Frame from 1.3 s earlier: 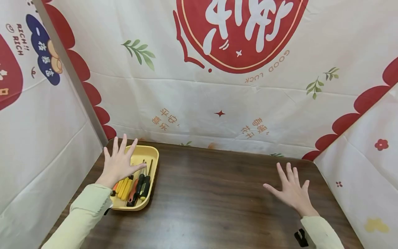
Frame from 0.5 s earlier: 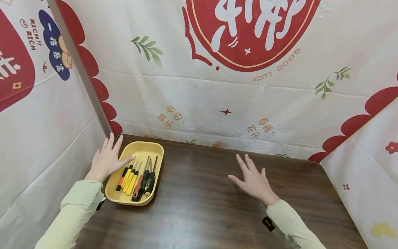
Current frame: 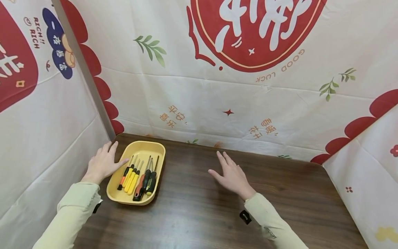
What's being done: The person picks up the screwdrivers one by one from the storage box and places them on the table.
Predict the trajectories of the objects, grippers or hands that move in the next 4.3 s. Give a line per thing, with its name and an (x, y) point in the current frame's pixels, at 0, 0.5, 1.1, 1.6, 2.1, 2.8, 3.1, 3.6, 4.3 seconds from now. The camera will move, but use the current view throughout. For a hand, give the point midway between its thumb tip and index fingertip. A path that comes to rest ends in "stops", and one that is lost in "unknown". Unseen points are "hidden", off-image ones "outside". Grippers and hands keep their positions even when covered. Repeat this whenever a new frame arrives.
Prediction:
yellow plastic tray: (137, 172) (137, 172) (137, 172) (137, 172) (137, 172) (137, 172) (137, 172) (139, 173) (152, 176)
left hand: (129, 150) (126, 155) (123, 159) (124, 161) (127, 163) (126, 164) (126, 165) (128, 165) (140, 167)
right hand: (219, 161) (201, 161) (184, 166) (173, 172) (163, 177) (165, 180) (165, 180) (168, 181) (181, 183)

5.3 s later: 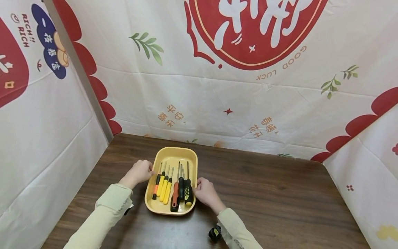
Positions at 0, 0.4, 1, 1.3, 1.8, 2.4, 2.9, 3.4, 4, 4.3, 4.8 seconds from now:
yellow plastic tray: (172, 181) (180, 182) (193, 183) (199, 183) (206, 183) stops
left hand: (159, 173) (167, 175) (181, 176) (185, 176) (191, 176) stops
right hand: (202, 188) (210, 190) (222, 192) (228, 192) (234, 191) stops

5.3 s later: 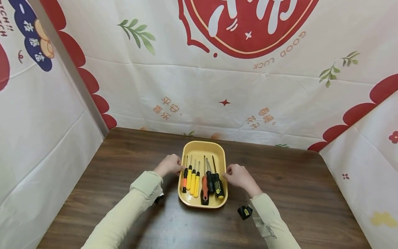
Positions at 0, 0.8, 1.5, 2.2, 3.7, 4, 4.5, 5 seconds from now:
right hand: (231, 174) (220, 175) (218, 178) (219, 180) (220, 180) (219, 178) stops

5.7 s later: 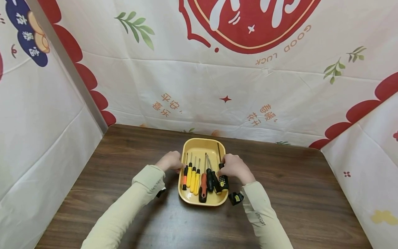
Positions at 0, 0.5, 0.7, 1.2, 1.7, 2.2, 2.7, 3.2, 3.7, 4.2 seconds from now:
black screwdriver with yellow dots: (223, 174) (233, 173) (236, 173) (240, 178) (238, 181) (236, 182) stops
right hand: (228, 170) (237, 167) (240, 168) (244, 174) (242, 176) (240, 177) (240, 179) stops

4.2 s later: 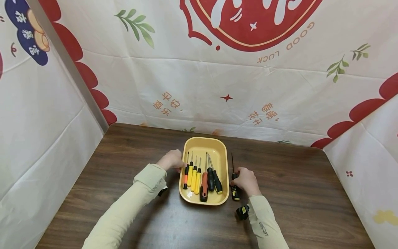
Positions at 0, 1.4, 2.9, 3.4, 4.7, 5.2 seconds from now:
right hand: (240, 179) (240, 178) (242, 173) (240, 163) (213, 169) (210, 177)

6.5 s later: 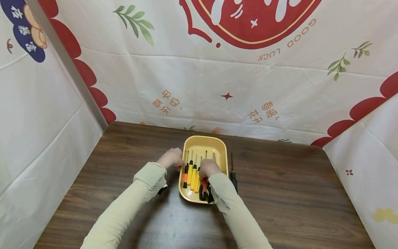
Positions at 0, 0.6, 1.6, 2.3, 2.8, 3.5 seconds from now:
large red-and-black screwdriver: (205, 181) (203, 180) (204, 177) (208, 170) (216, 168) (235, 168)
right hand: (209, 178) (210, 175) (210, 172) (216, 167) (224, 164) (240, 161)

